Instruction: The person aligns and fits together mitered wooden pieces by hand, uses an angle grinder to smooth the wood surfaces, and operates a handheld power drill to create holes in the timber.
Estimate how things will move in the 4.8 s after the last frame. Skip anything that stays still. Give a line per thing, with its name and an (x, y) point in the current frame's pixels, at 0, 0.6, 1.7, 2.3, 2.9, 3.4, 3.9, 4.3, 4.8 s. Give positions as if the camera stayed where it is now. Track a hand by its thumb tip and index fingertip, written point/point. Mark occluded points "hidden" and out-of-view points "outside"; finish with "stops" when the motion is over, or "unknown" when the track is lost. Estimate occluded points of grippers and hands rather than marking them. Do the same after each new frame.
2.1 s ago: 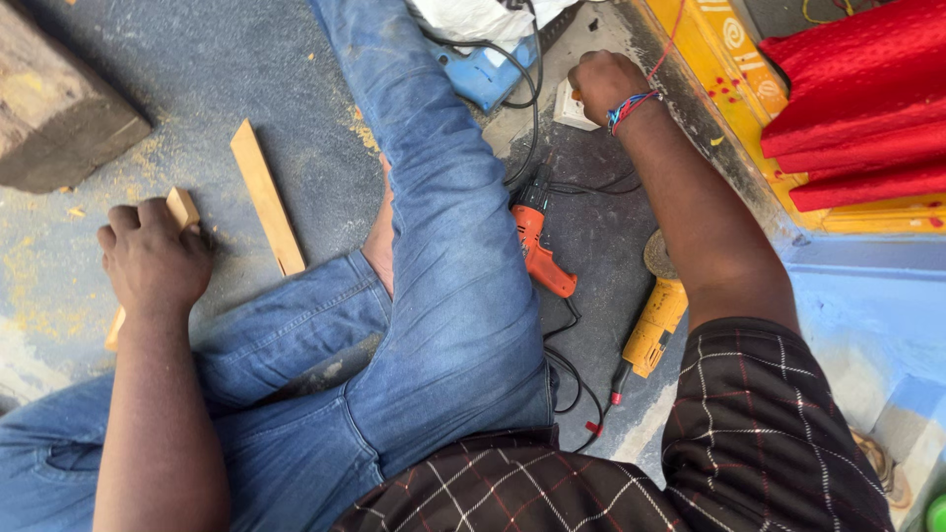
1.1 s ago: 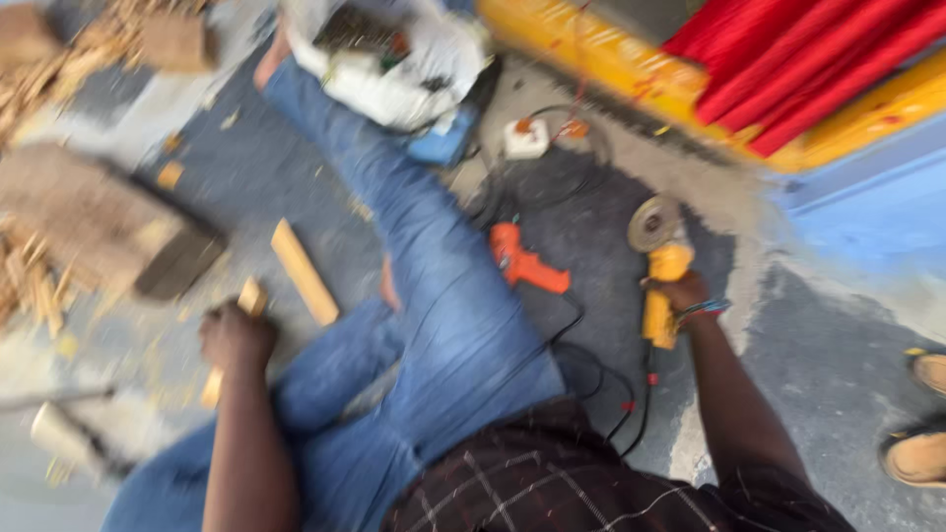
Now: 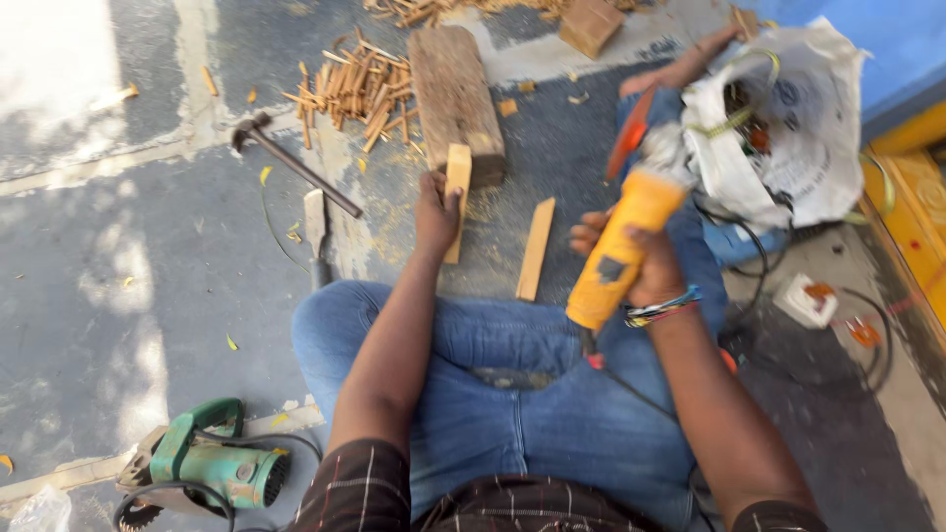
yellow angle grinder: (628, 229) (611, 204) (602, 207) (603, 212) (571, 226) (562, 229) stops
mitered wooden piece: (455, 202) (448, 190) (448, 190) (470, 189) (479, 172) stops
left hand: (458, 189)/(441, 180) (579, 298)/(589, 233) (585, 312)/(584, 248) (481, 201)/(453, 184) (487, 178)/(477, 173) stops
right hand: (626, 231)/(612, 216) (613, 212)/(597, 205) (591, 218)/(574, 205) (592, 226)/(581, 213) (561, 256)/(551, 232) (551, 260)/(542, 236) stops

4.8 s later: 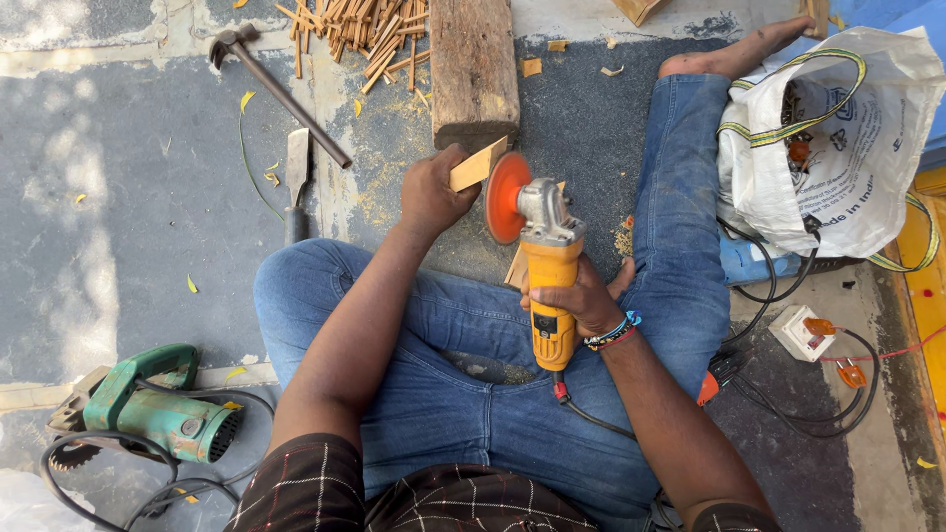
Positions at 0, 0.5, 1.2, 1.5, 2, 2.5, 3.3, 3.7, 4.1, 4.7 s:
yellow angle grinder: (551, 267) (554, 267) (552, 268) (558, 263) (553, 266) (552, 269) (605, 250) (622, 240) (593, 269) (553, 294)
mitered wooden piece: (473, 168) (473, 170) (477, 170) (479, 175) (477, 170) (471, 166) (453, 154) stops
mitered wooden piece: (517, 263) (517, 263) (517, 263) (517, 263) (517, 263) (517, 263) (517, 263) (533, 213) (507, 212) (509, 192)
left hand: (481, 178)/(468, 167) (479, 181)/(466, 170) (481, 182)/(468, 170) (481, 185)/(470, 174) (480, 181)/(468, 172) (477, 176)/(466, 165) (512, 198)/(484, 175) (528, 219)/(523, 195) (487, 190)/(495, 171) (467, 185)/(486, 158)
right hand: (535, 292)/(529, 261) (539, 294)/(534, 260) (535, 294)/(527, 264) (543, 289)/(536, 258) (535, 291)/(529, 263) (537, 290)/(530, 262) (594, 266)/(586, 240) (607, 252)/(604, 238) (578, 286)/(571, 257) (537, 317)/(530, 287)

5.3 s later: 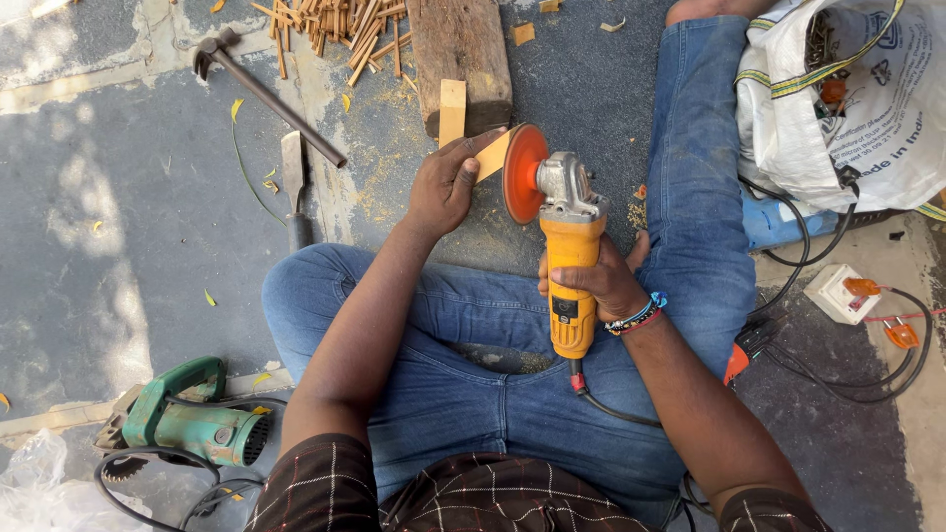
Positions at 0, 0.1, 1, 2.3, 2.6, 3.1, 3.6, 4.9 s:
mitered wooden piece: (489, 157) (491, 158) (484, 146) (487, 156) (483, 143) (482, 146) (484, 149) (493, 131)
left hand: (477, 155)/(496, 130) (477, 157)/(497, 132) (464, 146)/(484, 120) (475, 154)/(493, 126) (468, 146)/(485, 117) (472, 149)/(488, 121) (472, 151)/(488, 124) (478, 131)/(491, 105)

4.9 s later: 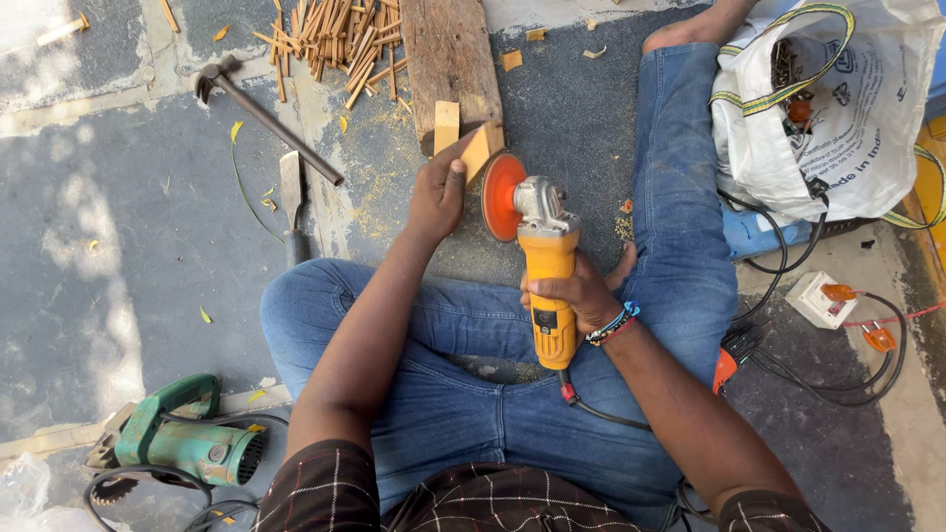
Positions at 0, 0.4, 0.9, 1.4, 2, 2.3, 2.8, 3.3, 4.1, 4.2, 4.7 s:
yellow angle grinder: (548, 266) (585, 236) (598, 228) (597, 228) (596, 231) (588, 236) (563, 240) (552, 242) (551, 251) (552, 251) (744, 270)
mitered wooden piece: (476, 154) (501, 214) (484, 237) (484, 237) (493, 225) (487, 159) (484, 165) (482, 171) (482, 158) (479, 153) (419, 129)
left hand: (462, 154)/(473, 131) (503, 233)/(488, 206) (550, 314)/(558, 250) (562, 340)/(584, 282) (495, 240)/(488, 211) (481, 192)/(470, 160) (482, 193)/(479, 149) (484, 191)/(481, 147) (481, 185)/(476, 140) (477, 179)/(467, 134) (437, 158)/(403, 122)
right hand: (535, 284)/(526, 260) (573, 248)/(564, 226) (585, 234)/(576, 216) (584, 235)/(574, 219) (580, 234)/(574, 221) (571, 249)/(566, 230) (546, 260)/(541, 240) (539, 265)/(533, 243) (538, 271)/(531, 252) (538, 272)/(531, 253) (750, 302)/(720, 246)

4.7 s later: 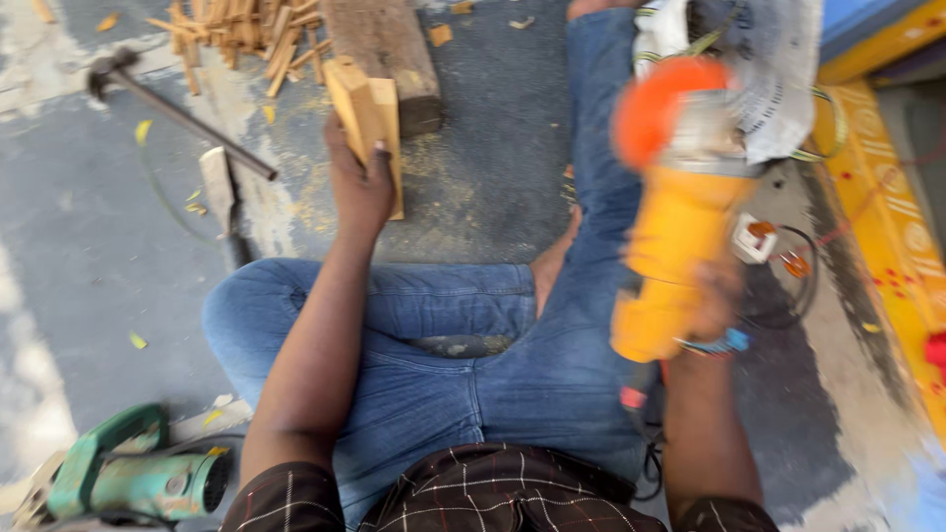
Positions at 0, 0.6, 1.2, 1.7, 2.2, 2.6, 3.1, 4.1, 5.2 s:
yellow angle grinder: (680, 222) (792, 427) (777, 357) stops
mitered wooden piece: (389, 140) (389, 140) (389, 140) (389, 140) (401, 145) (438, 146) (448, 158) (405, 125) (394, 120)
mitered wooden piece: (355, 115) (372, 135) (346, 168) (357, 163) (380, 164) (376, 166) (373, 178) (374, 133) (371, 132)
left hand: (378, 145)/(337, 109) (397, 160)/(365, 127) (352, 145)/(341, 139) (370, 149)/(342, 142) (397, 156)/(380, 128) (408, 161)/(401, 108) (409, 160)/(411, 113) (409, 142)/(393, 115) (410, 144)/(401, 122)
right hand: (689, 257)/(659, 208) (751, 415)/(791, 427) (769, 431)/(806, 458) (482, 151)/(479, 144) (417, 140)/(427, 132) (441, 155)/(435, 110) (440, 162)/(429, 128) (429, 162)/(418, 128) (425, 163)/(415, 126)

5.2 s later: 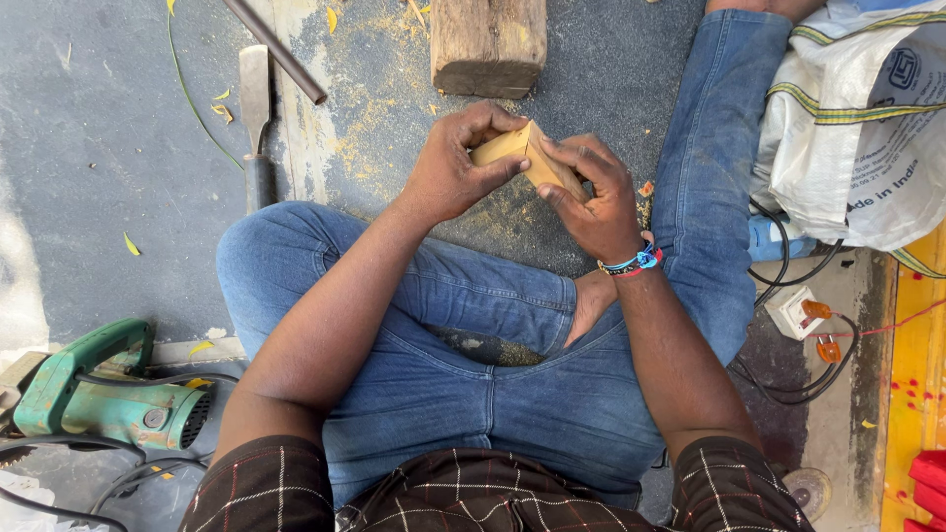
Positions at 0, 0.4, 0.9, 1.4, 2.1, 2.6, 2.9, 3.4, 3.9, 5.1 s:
mitered wooden piece: (554, 168) (544, 170) (548, 207) (538, 206) (537, 208) (537, 205) (534, 194) (565, 162) (624, 124) (552, 390)
mitered wooden piece: (498, 149) (494, 149) (465, 182) (475, 172) (479, 173) (485, 164) (466, 153) (459, 114) (502, 61) (423, 383)
left hand: (526, 163)/(522, 132) (520, 159)/(517, 131) (505, 146)/(507, 136) (500, 142)/(504, 136) (500, 144)/(503, 136) (501, 142)/(504, 132) (503, 144)/(511, 120) (494, 163)/(524, 118) (527, 157)/(554, 134) (491, 318)/(489, 319)
right hand: (533, 189)/(540, 146) (528, 188)/(534, 146) (525, 185)/(524, 141) (521, 183)/(522, 140) (517, 185)/(520, 140) (517, 185)/(520, 138) (518, 185)/(528, 140) (537, 172)/(532, 162) (553, 202)/(561, 188) (510, 343)/(498, 309)

